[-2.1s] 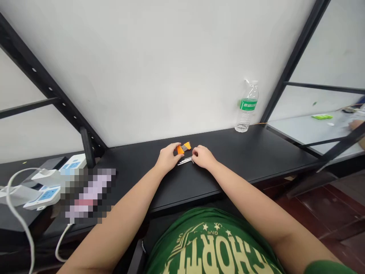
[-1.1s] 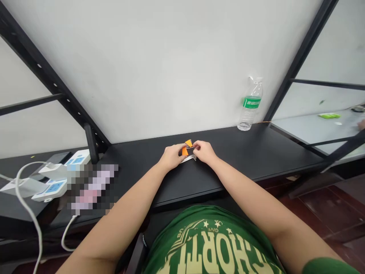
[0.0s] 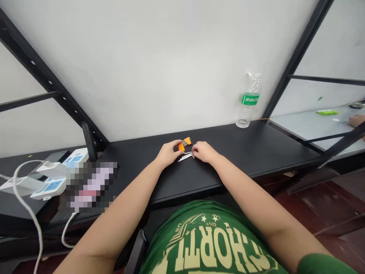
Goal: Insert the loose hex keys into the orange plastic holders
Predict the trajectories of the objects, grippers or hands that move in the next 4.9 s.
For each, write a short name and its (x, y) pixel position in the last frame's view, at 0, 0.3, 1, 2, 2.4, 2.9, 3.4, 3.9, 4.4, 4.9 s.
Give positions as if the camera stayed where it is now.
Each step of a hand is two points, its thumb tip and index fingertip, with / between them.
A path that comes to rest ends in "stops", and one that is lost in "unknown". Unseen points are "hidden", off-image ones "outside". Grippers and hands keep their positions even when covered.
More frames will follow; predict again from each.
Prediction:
right hand: (195, 152)/(194, 155) (196, 153)/(194, 154) (191, 155)/(189, 156) (187, 147)/(185, 146) (192, 146)/(187, 144) (188, 144)/(182, 142) (193, 145)/(191, 144) (193, 145)/(191, 143) (194, 150)/(190, 151) (190, 154)/(190, 154)

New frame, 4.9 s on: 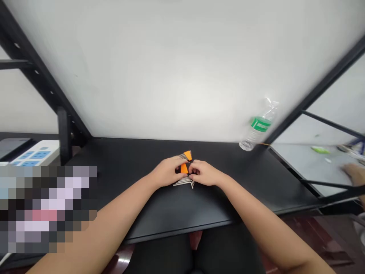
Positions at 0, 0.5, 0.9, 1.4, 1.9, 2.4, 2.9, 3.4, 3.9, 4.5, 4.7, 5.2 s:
orange plastic hex key holder: (184, 168) (184, 169) (183, 166) (183, 165) (175, 164) (180, 164) (180, 165) (180, 165) (182, 165) (181, 165) (183, 166) (184, 167)
largest silver hex key: (184, 183) (184, 183) (184, 183) (184, 183) (187, 178) (191, 170) (190, 163) (190, 165) (185, 168) (184, 170) (187, 171) (188, 173)
smallest silver hex key: (191, 162) (190, 162) (190, 173) hidden hidden hidden hidden hidden hidden hidden hidden hidden
left hand: (187, 174)/(190, 165) (185, 174)/(190, 164) (186, 170)/(187, 159) (184, 170)/(187, 159) (174, 169)/(180, 159) (178, 169)/(183, 158) (180, 170)/(182, 159) (181, 171)/(182, 159) (181, 170)/(184, 158) (180, 169)/(186, 157) (182, 171)/(189, 159) (184, 173)/(190, 160)
right hand: (192, 175)/(192, 175) (194, 164)/(190, 164) (197, 171)/(194, 176) (192, 180)/(192, 178) (198, 176)/(196, 180) (197, 167)/(193, 169) (200, 165)/(192, 169) (201, 166)/(194, 170) (192, 170)/(190, 171) (200, 174)/(200, 177) (197, 172)/(194, 174) (197, 172)/(196, 176)

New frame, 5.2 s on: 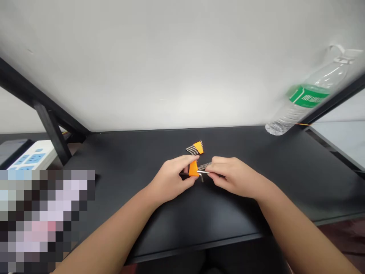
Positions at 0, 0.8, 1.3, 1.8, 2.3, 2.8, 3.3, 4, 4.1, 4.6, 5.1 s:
large silver hex key: (204, 172) (204, 175) (202, 174) (201, 177) (200, 173) (196, 174) (194, 170) (196, 171) (195, 170) (197, 172) (197, 172)
left hand: (194, 175)/(201, 159) (197, 177)/(203, 161) (197, 179)/(202, 163) (195, 180)/(201, 165) (194, 175)/(198, 161) (190, 175)/(197, 163) (190, 172)/(193, 164) (191, 172)/(190, 170) (191, 172)/(189, 170) (192, 173)/(192, 167) (193, 175)/(194, 164)
right hand: (212, 175)/(210, 179) (213, 174)/(212, 182) (212, 174)/(211, 182) (206, 176)/(205, 182) (206, 170)/(203, 177) (201, 173)/(199, 177) (211, 169)/(213, 172) (209, 167)/(203, 170) (210, 166)/(204, 170) (213, 165)/(205, 168) (214, 167)/(205, 170)

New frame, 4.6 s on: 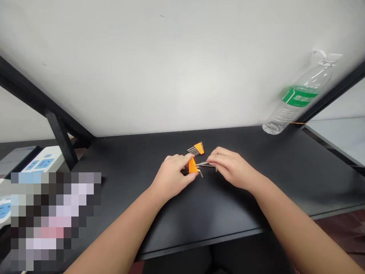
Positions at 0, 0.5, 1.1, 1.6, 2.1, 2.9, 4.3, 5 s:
orange plastic hex key holder: (193, 166) (193, 167) (195, 167) (195, 166) (196, 169) (197, 171) (199, 173) (191, 160)
largest silver hex key: (200, 173) (201, 174) (202, 174) (202, 174) (204, 177) (205, 179) (207, 183) (198, 168)
large silver hex key: (198, 170) (199, 170) (200, 171) (200, 171) (202, 172) (203, 174) (205, 178) hidden
medium silver hex key: hidden hidden (205, 163) (207, 161) (203, 164) (202, 166) (204, 171) (196, 160)
left hand: (194, 171)/(194, 165) (195, 173)/(195, 163) (195, 172)/(197, 160) (197, 173)/(198, 163) (199, 175)/(200, 164) (200, 175)/(202, 162) (205, 181)/(206, 167) (192, 167)/(195, 151)
right hand: (214, 162)/(206, 165) (214, 164)/(206, 167) (212, 167)/(210, 171) (220, 168)/(219, 172) (214, 172)/(202, 174) (213, 169)/(202, 169) (209, 171)/(206, 175) (213, 167)/(209, 169)

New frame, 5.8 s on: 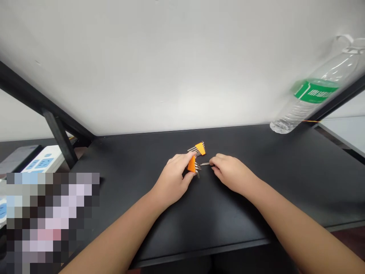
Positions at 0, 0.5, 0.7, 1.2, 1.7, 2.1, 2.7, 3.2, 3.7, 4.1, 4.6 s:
orange plastic hex key holder: (192, 164) (193, 166) (193, 165) (193, 166) (195, 168) (195, 170) (200, 178) (202, 179) (194, 167) stops
largest silver hex key: (198, 174) (199, 176) (199, 175) (199, 177) (201, 178) (202, 180) (205, 189) (208, 191) (200, 177) stops
thin silver hex key: (205, 164) (205, 163) (205, 162) (207, 170) (204, 166) (204, 164) (205, 178) (207, 176) hidden hidden hidden
left hand: (191, 170)/(198, 155) (191, 171)/(198, 156) (192, 171)/(198, 156) (192, 171)/(198, 156) (195, 174)/(200, 158) (196, 176)/(200, 159) (201, 184)/(208, 172) (203, 187)/(212, 175) (196, 175)/(201, 159) (198, 177)/(202, 161) (197, 175)/(200, 159)
right hand: (215, 166)/(213, 170) (215, 167)/(210, 167) (215, 166)/(210, 167) (216, 167)/(215, 171) (214, 169)/(214, 173) (213, 166)/(211, 170) (209, 181)/(210, 184) (207, 170)/(214, 171) (214, 164)/(210, 164) (222, 168)/(222, 173) (214, 164)/(207, 167)

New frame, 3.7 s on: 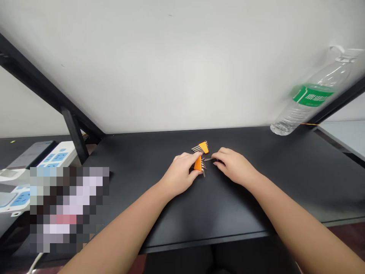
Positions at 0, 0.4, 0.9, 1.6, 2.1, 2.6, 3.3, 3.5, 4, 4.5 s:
orange plastic hex key holder: (198, 164) (198, 168) (198, 165) (201, 169) (206, 178) (206, 177) (203, 171) (200, 167) (196, 165) (198, 164)
largest silver hex key: (204, 173) (204, 178) (205, 175) (207, 179) (213, 190) (214, 187) (210, 181) (207, 177) (202, 175) (204, 174)
thin silver hex key: (209, 159) (213, 163) (207, 159) (207, 163) (211, 172) (211, 171) (207, 165) (204, 162) hidden hidden
left hand: (200, 171)/(204, 156) (202, 173)/(205, 159) (200, 171)/(204, 156) (203, 176)/(204, 160) (209, 185)/(215, 175) (207, 183)/(213, 171) (205, 179)/(209, 161) (202, 173)/(206, 157) (197, 171)/(202, 157) (199, 172)/(203, 158)
right hand: (217, 162)/(212, 162) (224, 166)/(223, 171) (217, 161)/(210, 163) (218, 165)/(210, 170) (210, 173)/(213, 169) (206, 167)/(210, 168) (209, 166)/(206, 173) (210, 162)/(207, 169) (218, 163)/(217, 166) (215, 163)/(215, 168)

